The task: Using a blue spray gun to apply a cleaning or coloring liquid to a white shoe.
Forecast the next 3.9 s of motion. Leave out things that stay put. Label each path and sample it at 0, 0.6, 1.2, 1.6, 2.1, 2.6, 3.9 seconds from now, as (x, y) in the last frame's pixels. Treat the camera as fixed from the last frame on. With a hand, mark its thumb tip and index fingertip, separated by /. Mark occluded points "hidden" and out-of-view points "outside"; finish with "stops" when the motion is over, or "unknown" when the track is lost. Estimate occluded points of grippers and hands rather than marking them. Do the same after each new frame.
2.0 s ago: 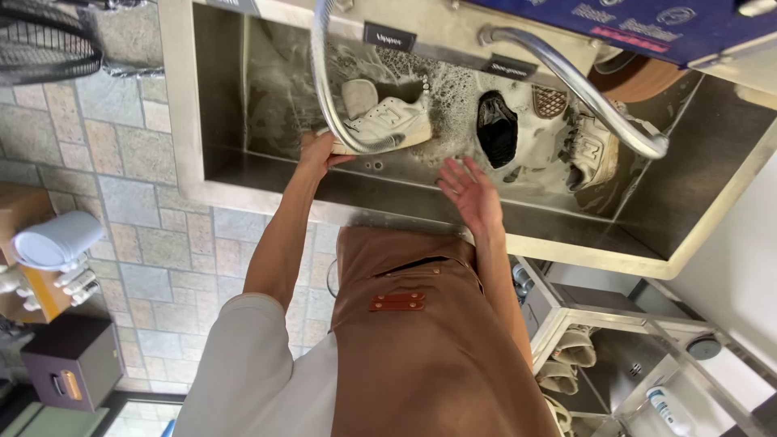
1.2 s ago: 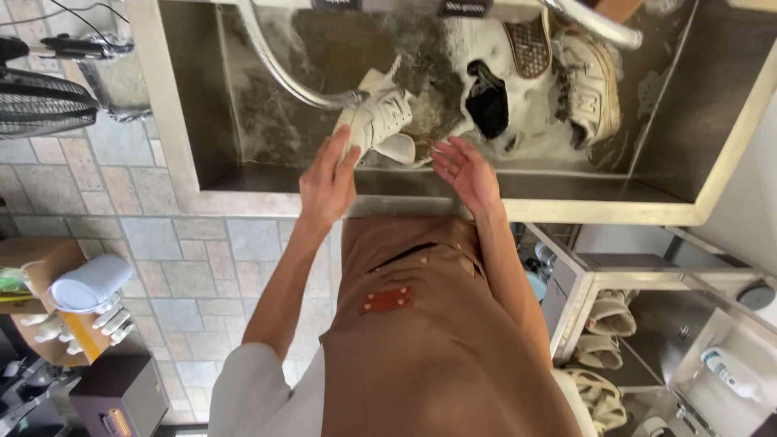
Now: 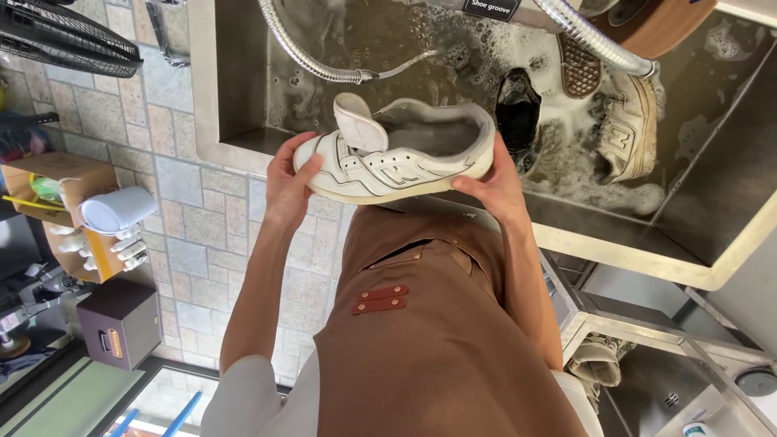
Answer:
white unlaced sneaker: (396, 153) (383, 160) (335, 180) (295, 158) (290, 152) (307, 141) (293, 145)
left hand: (318, 157)/(312, 134) (284, 148)/(326, 123) (273, 139)/(298, 129) (212, 119)/(246, 116) (216, 123)/(244, 112) (269, 128)/(272, 112) (279, 141)/(269, 105)
right hand: (450, 184)/(476, 121) (385, 215)/(420, 171) (357, 228)/(394, 182) (333, 213)/(365, 163) (333, 208)/(352, 154) (340, 208)/(364, 165) (337, 200)/(348, 150)

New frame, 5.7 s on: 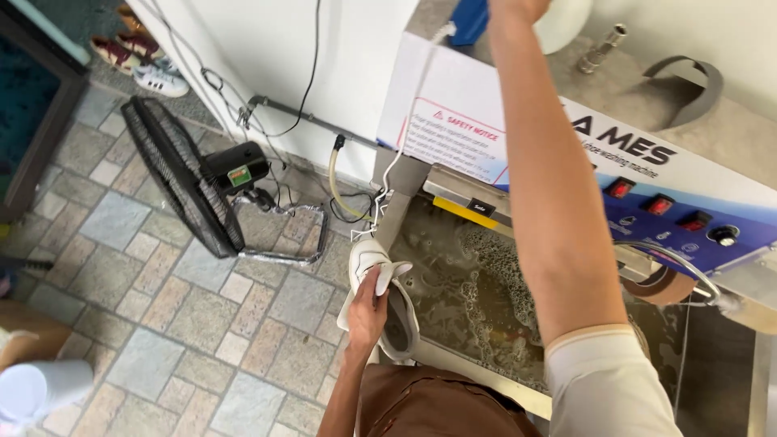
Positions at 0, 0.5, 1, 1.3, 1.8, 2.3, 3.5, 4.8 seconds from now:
white unlaced sneaker: (384, 297) (394, 311) (366, 278) (370, 285) (361, 277) (367, 276) stops
blue spray gun with white bottle: hidden (648, 73) (616, 287) (579, 373) (439, 372) (427, 370) stops
left hand: (384, 288)/(375, 266) (391, 302)/(392, 278) (369, 288)/(373, 266) (377, 287)/(384, 272) (369, 287)/(379, 271) (378, 285)/(388, 270) (379, 285)/(387, 270) (371, 287)/(386, 272)

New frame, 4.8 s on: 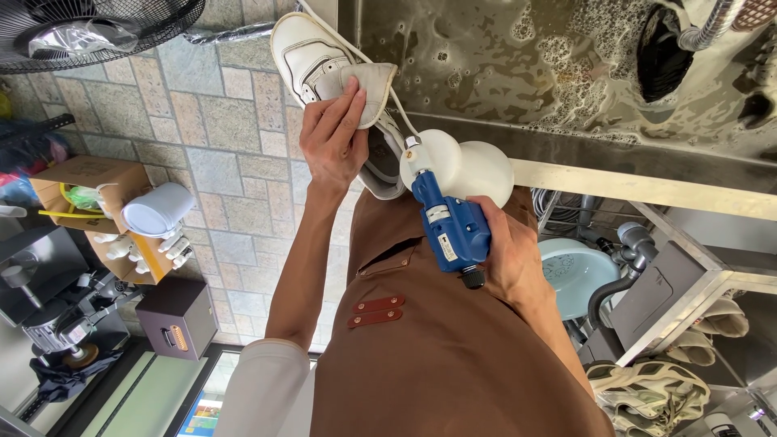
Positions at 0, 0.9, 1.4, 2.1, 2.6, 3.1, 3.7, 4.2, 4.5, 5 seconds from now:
left hand: (357, 115)/(362, 90) (354, 115)/(361, 89) (356, 113)/(359, 88) (351, 114)/(355, 89) (344, 115)/(348, 90) (344, 114)/(347, 89) (336, 106)/(332, 93) (348, 98)/(336, 77) (370, 79)/(357, 69) (354, 96)/(339, 84)

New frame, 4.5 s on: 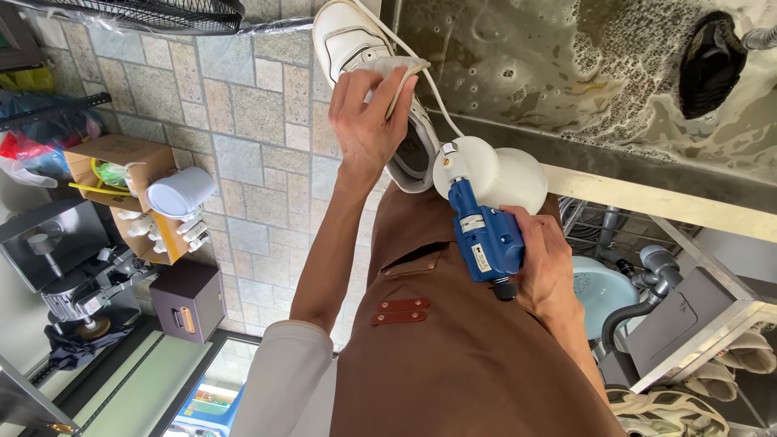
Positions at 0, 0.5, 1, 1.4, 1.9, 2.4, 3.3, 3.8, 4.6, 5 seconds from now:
blue spray gun with white bottle: (483, 215) (494, 210) (490, 218) (486, 220) (486, 220) (489, 210) (486, 214) (488, 214) (501, 214) (506, 206)
left hand: (413, 78)/(401, 66) (394, 93)/(381, 80) (391, 124)/(397, 112) (392, 122)/(393, 121) (391, 121)/(394, 121) (389, 120)/(393, 122) (388, 119)/(390, 121) (387, 120)/(388, 106) (397, 97)/(384, 89) (403, 110)/(393, 94)
right hand: (500, 261)/(508, 206) (496, 257)/(520, 204) (501, 261)/(514, 207) (515, 264)/(509, 209) (518, 267)/(510, 209) (506, 264)/(512, 204) (508, 263)/(510, 205) (508, 260)/(512, 205) (503, 269)/(522, 209) (507, 255)/(530, 203)

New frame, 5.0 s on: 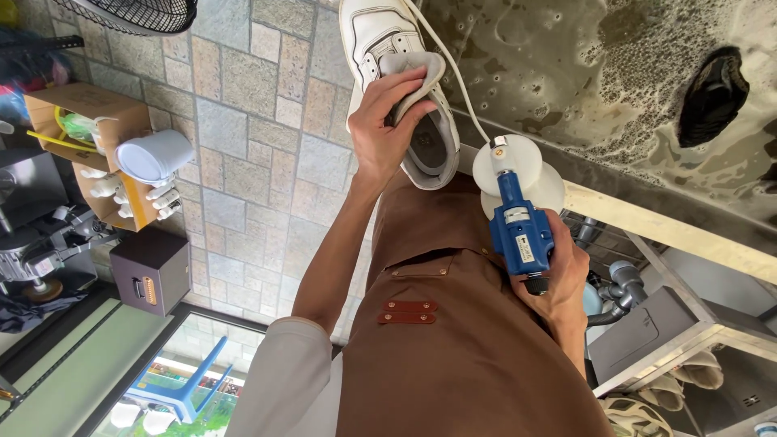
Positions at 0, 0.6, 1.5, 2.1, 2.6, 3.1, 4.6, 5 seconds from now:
blue spray gun with white bottle: (517, 209) (522, 218) (506, 222) (501, 230) (499, 230) (501, 227) stops
left hand: (426, 97)/(418, 79) (415, 118)/(415, 107) (428, 110)/(421, 105) (427, 110)/(422, 104) (427, 111)/(421, 106) (426, 109)/(422, 105) (423, 114)/(420, 112) (421, 116)/(419, 113)
right hand: (511, 258)/(543, 208) (509, 259)/(548, 216) (499, 279)/(530, 216) (521, 280)/(529, 221) (523, 276)/(529, 222) (525, 278)/(531, 220) stops

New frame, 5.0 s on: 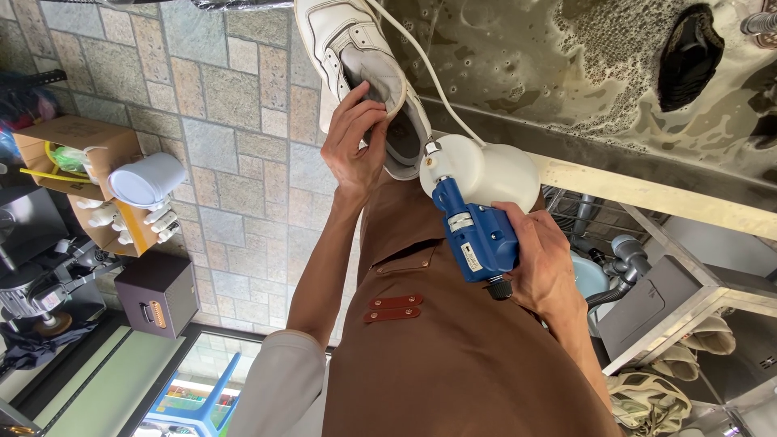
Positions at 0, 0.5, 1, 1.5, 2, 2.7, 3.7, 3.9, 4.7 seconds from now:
blue spray gun with white bottle: (474, 214) (474, 214) (471, 216) (469, 215) (478, 208) (521, 193) (530, 185) (535, 185) (579, 194)
left hand: (387, 115)/(384, 113) (385, 116)/(384, 115) (384, 116)/(383, 116) (386, 115)/(383, 113) (384, 104)/(374, 98) (397, 99)/(379, 86) (391, 55)/(383, 51) (389, 49)/(379, 59) (380, 60)/(363, 44)
right hand: (504, 262)/(501, 202) (501, 262)/(500, 202) (503, 262)/(499, 204) (500, 252)/(496, 204) (495, 252)/(506, 200) (499, 234)/(527, 203) (504, 227)/(519, 208) (508, 224)/(517, 211) (527, 233)/(538, 228)

